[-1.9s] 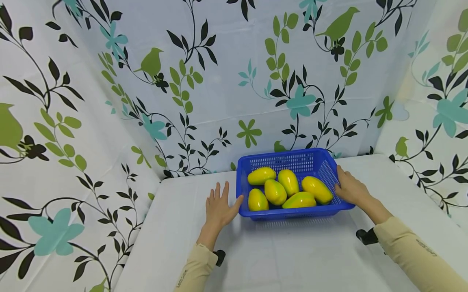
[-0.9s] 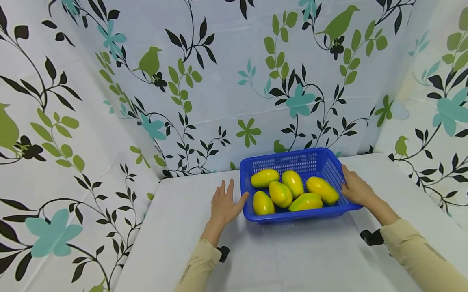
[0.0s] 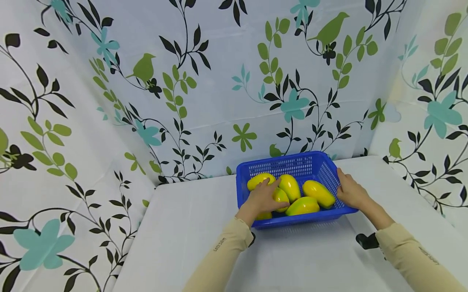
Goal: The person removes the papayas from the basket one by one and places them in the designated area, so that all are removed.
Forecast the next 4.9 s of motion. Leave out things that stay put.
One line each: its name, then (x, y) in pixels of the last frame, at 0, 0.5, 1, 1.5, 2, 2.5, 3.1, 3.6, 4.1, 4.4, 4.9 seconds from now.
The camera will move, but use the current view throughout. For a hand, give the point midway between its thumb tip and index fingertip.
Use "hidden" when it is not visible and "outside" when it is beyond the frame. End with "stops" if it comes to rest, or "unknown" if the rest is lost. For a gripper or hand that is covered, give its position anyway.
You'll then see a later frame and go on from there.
yellow papaya: (280, 199) (282, 199) (281, 198) (266, 181) (229, 170) (220, 186) (229, 193) (230, 195) (219, 197) stops
left hand: (280, 190) (286, 199) (283, 199) (268, 182) (231, 172) (222, 187) (233, 196) (234, 196) (225, 185) (226, 175) (244, 164)

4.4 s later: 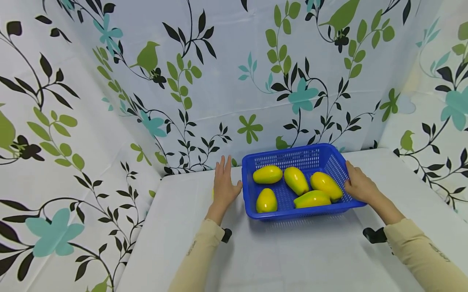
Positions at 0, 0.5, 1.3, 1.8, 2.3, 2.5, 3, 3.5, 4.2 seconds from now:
yellow papaya: (268, 174) (268, 174) (268, 174) (272, 173) (272, 174) (272, 175) (276, 180) (278, 182) (274, 180)
left hand: (232, 168) (250, 157) (271, 159) (276, 169) (275, 174) (276, 175) (278, 181) (280, 182) (276, 179)

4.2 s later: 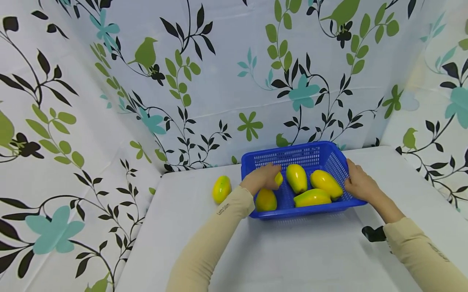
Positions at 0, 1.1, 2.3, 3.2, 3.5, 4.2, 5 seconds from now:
yellow papaya: (274, 178) (260, 173) (208, 180) (204, 195) stops
left hand: (275, 177) (261, 173) (208, 179) (204, 195) (205, 196) (211, 185) (237, 168)

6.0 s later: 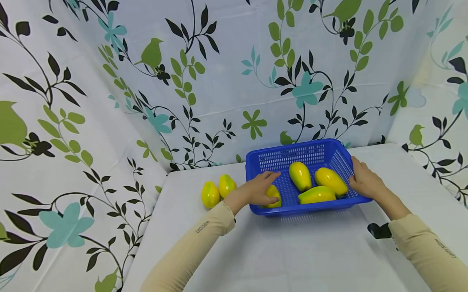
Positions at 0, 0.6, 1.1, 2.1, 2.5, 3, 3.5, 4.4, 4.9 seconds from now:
yellow papaya: (272, 196) (273, 197) (275, 199) (273, 188) (267, 181) (258, 175) (238, 173) (187, 191) (189, 198)
left hand: (276, 186) (280, 198) (276, 199) (276, 191) (269, 184) (260, 177) (239, 174) (189, 190) (190, 197)

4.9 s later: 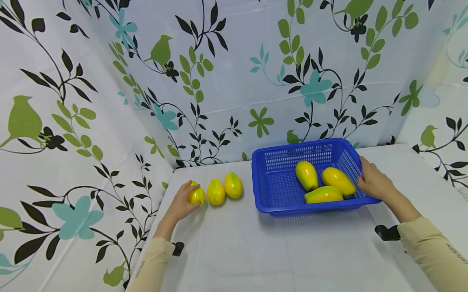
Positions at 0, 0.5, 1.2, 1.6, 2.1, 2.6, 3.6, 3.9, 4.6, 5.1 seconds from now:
left hand: (196, 193) (200, 193) (207, 184) (217, 176) (232, 172) (254, 166) (273, 169) (278, 170) (295, 171) (305, 175)

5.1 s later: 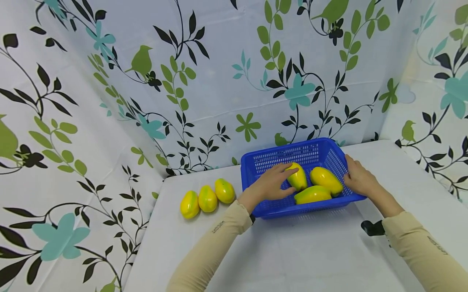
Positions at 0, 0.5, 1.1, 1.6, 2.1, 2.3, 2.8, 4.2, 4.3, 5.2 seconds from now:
yellow papaya: (296, 177) (296, 177) (296, 177) (299, 178) (299, 177) (299, 176) (297, 174) (293, 168) (293, 168) (272, 165)
left hand: (292, 179) (294, 179) (299, 172) (302, 173) (301, 176) (300, 177) (298, 177) (293, 171) (292, 170) (270, 168)

